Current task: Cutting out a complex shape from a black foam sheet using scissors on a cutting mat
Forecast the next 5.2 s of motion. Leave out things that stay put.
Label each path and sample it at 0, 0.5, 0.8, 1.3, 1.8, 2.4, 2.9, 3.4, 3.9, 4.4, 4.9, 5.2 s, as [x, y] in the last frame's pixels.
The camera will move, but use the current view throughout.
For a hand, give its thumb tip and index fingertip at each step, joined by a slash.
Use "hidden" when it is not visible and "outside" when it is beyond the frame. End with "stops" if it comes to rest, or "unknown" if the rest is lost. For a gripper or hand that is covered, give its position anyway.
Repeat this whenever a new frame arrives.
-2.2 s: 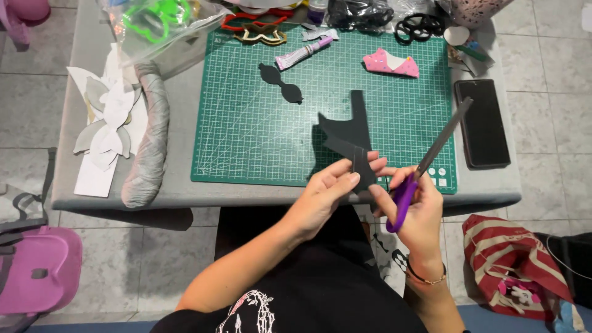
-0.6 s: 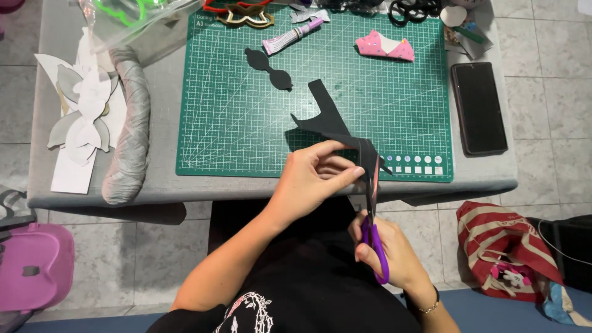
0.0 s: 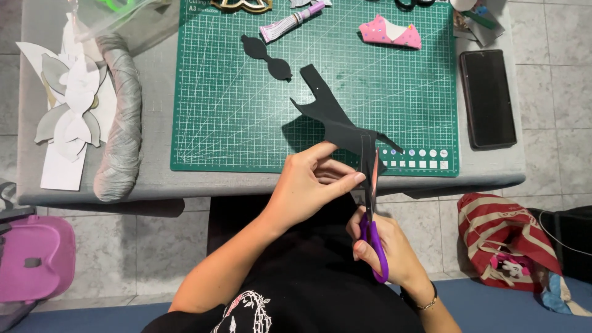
large black foam sheet: [340, 126] [338, 125] [339, 125] [339, 124] [337, 123] [341, 124] [341, 126] [340, 128] [346, 132] [345, 134] [352, 134] [358, 133]
left hand: [361, 179]/[320, 174] [360, 182]/[320, 177] [360, 183]/[321, 177] [361, 181]/[322, 177] [360, 182]/[320, 177] [360, 171]/[355, 155] [361, 175]/[354, 162] [359, 175]/[354, 160] [361, 181]/[355, 163] [361, 166]/[359, 167] [364, 170]/[355, 178] [367, 178]/[343, 191]

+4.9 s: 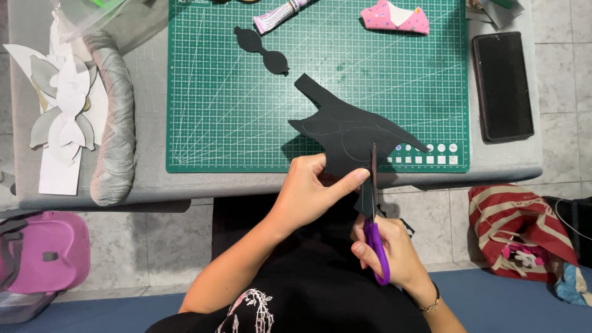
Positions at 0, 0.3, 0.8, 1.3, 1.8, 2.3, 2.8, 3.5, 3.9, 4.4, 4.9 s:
purple-handled scissors: [374, 215] [374, 213] [374, 213] [365, 213] [351, 207] [351, 203] [351, 202] [334, 189] [318, 212] [357, 228] [317, 199]
large black foam sheet: [352, 134] [359, 133] [360, 135] [349, 142] [337, 137] [333, 137] [330, 138] [331, 125] [314, 123] [299, 138] [312, 140]
left hand: [364, 173]/[356, 181] [368, 181]/[342, 195] [367, 180]/[358, 191] [349, 175]/[354, 168] [313, 184]/[313, 188] [310, 186]/[310, 189] [308, 185]/[308, 189] [334, 185]/[315, 153] [282, 160]/[282, 158] [253, 159]/[257, 157] [269, 165]/[279, 164]
right hand: [350, 242]/[365, 251] [355, 245]/[362, 241] [352, 241]/[362, 247] [350, 249]/[359, 243] [351, 244]/[364, 238] [352, 240]/[363, 232] [346, 242]/[369, 232] [309, 222]/[328, 219] [310, 249]/[325, 244] [374, 278]/[390, 256] [326, 237]/[344, 235]

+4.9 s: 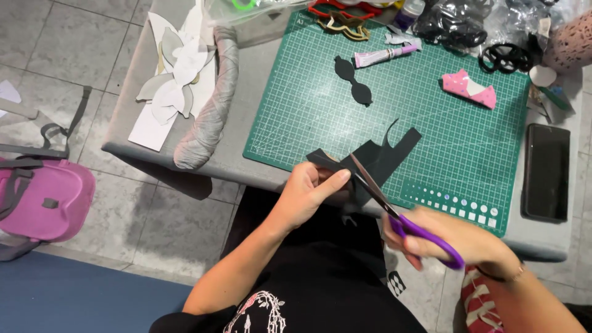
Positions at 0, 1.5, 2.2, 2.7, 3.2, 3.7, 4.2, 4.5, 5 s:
purple-handled scissors: [394, 214] [393, 153] [453, 184] [421, 230] [430, 231] [431, 234] stops
large black foam sheet: [374, 165] [374, 147] stops
small black foam strip: hidden [332, 162] [393, 165] [444, 168] [458, 176] [458, 178] [459, 179] [459, 180] [460, 186]
left hand: [347, 174]/[351, 176] [342, 179]/[340, 166] [392, 178]/[394, 175] [438, 189]/[430, 191] [447, 197]/[442, 201] [449, 202]/[441, 204] [448, 201]/[442, 205] [449, 203]/[444, 204] [454, 200]/[446, 204]
right hand: [408, 245]/[403, 253] [353, 176]/[371, 174] [417, 192]/[417, 199] [399, 257]/[391, 242] [412, 256]/[401, 249] [410, 259]/[405, 254] stops

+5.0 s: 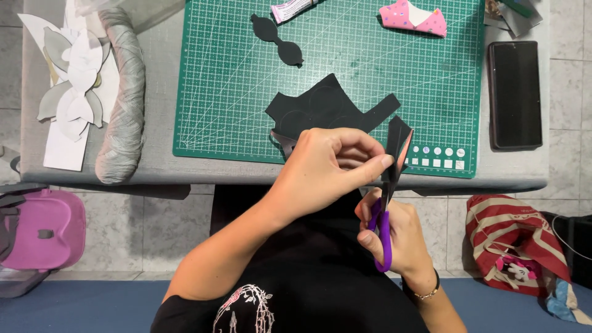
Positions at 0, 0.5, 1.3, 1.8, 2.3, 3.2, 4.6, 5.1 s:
purple-handled scissors: [387, 203] [387, 202] [391, 204] [390, 206] [395, 205] [417, 179] [416, 215] [419, 214]
small black foam strip: [395, 142] [395, 144] [399, 156] [398, 162] [403, 171] [402, 155] [427, 187] [431, 189]
left hand: [390, 161]/[385, 166] [389, 161]/[385, 163] [397, 159]/[393, 162] [398, 158]/[394, 157] [403, 167]/[398, 167] [403, 147]/[402, 145] [425, 175]/[420, 179] [428, 180]/[423, 186]
right hand: [360, 233]/[367, 225] [358, 230]/[369, 228] [362, 232]/[372, 229] [362, 236]/[370, 229] [365, 230]/[374, 229] [389, 194]/[390, 205] [394, 241]/[391, 233] [400, 239]/[395, 234]

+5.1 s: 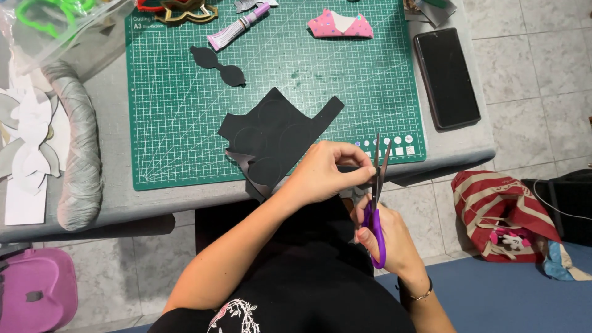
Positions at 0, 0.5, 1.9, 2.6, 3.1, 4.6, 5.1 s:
purple-handled scissors: [375, 203] [375, 195] [395, 195] [368, 139] [383, 122] [373, 179] [336, 200]
large black foam sheet: [274, 138] [274, 138] [274, 138] [298, 113] [293, 133] [276, 137] [277, 137]
small black foam strip: [375, 178] hidden hidden [208, 77] stops
left hand: [373, 170]/[371, 176] [374, 166]/[374, 167] [282, 122]/[258, 92] [276, 99]/[269, 91] [252, 125]/[259, 102] [320, 134]/[316, 153] [311, 146]/[313, 138]
right hand: [358, 230]/[359, 226] [354, 214]/[360, 224] [374, 215]/[375, 214] [329, 156]/[349, 159] [339, 139]/[362, 144] [341, 208]/[354, 197] [318, 243]/[324, 222]

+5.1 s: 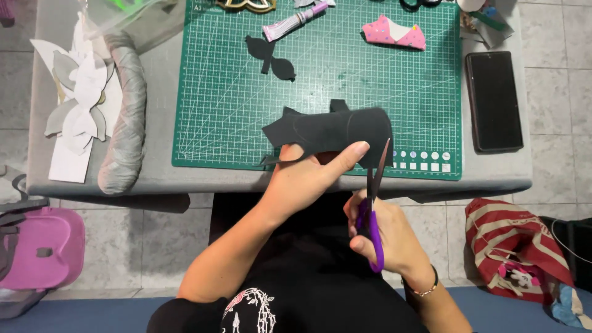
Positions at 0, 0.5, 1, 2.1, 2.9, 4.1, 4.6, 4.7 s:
purple-handled scissors: [372, 203] [374, 200] [378, 201] [386, 203] [381, 201] [382, 203] [386, 204] [385, 206]
large black foam sheet: [331, 132] [336, 132] [337, 133] [333, 121] [319, 123] [320, 119] [324, 119] [325, 119]
left hand: [364, 146]/[362, 139] [368, 149]/[356, 167] [364, 151]/[351, 180] [391, 157]/[369, 208] [374, 163]/[347, 233] [372, 166]/[366, 204] [365, 170]/[354, 166] [367, 170]/[359, 156]
right hand: [353, 243]/[354, 223] [345, 243]/[352, 217] [346, 241]/[356, 222] [362, 245]/[354, 221] [361, 241]/[358, 227] [364, 241]/[360, 227] [367, 242]/[364, 232] [367, 243]/[365, 234]

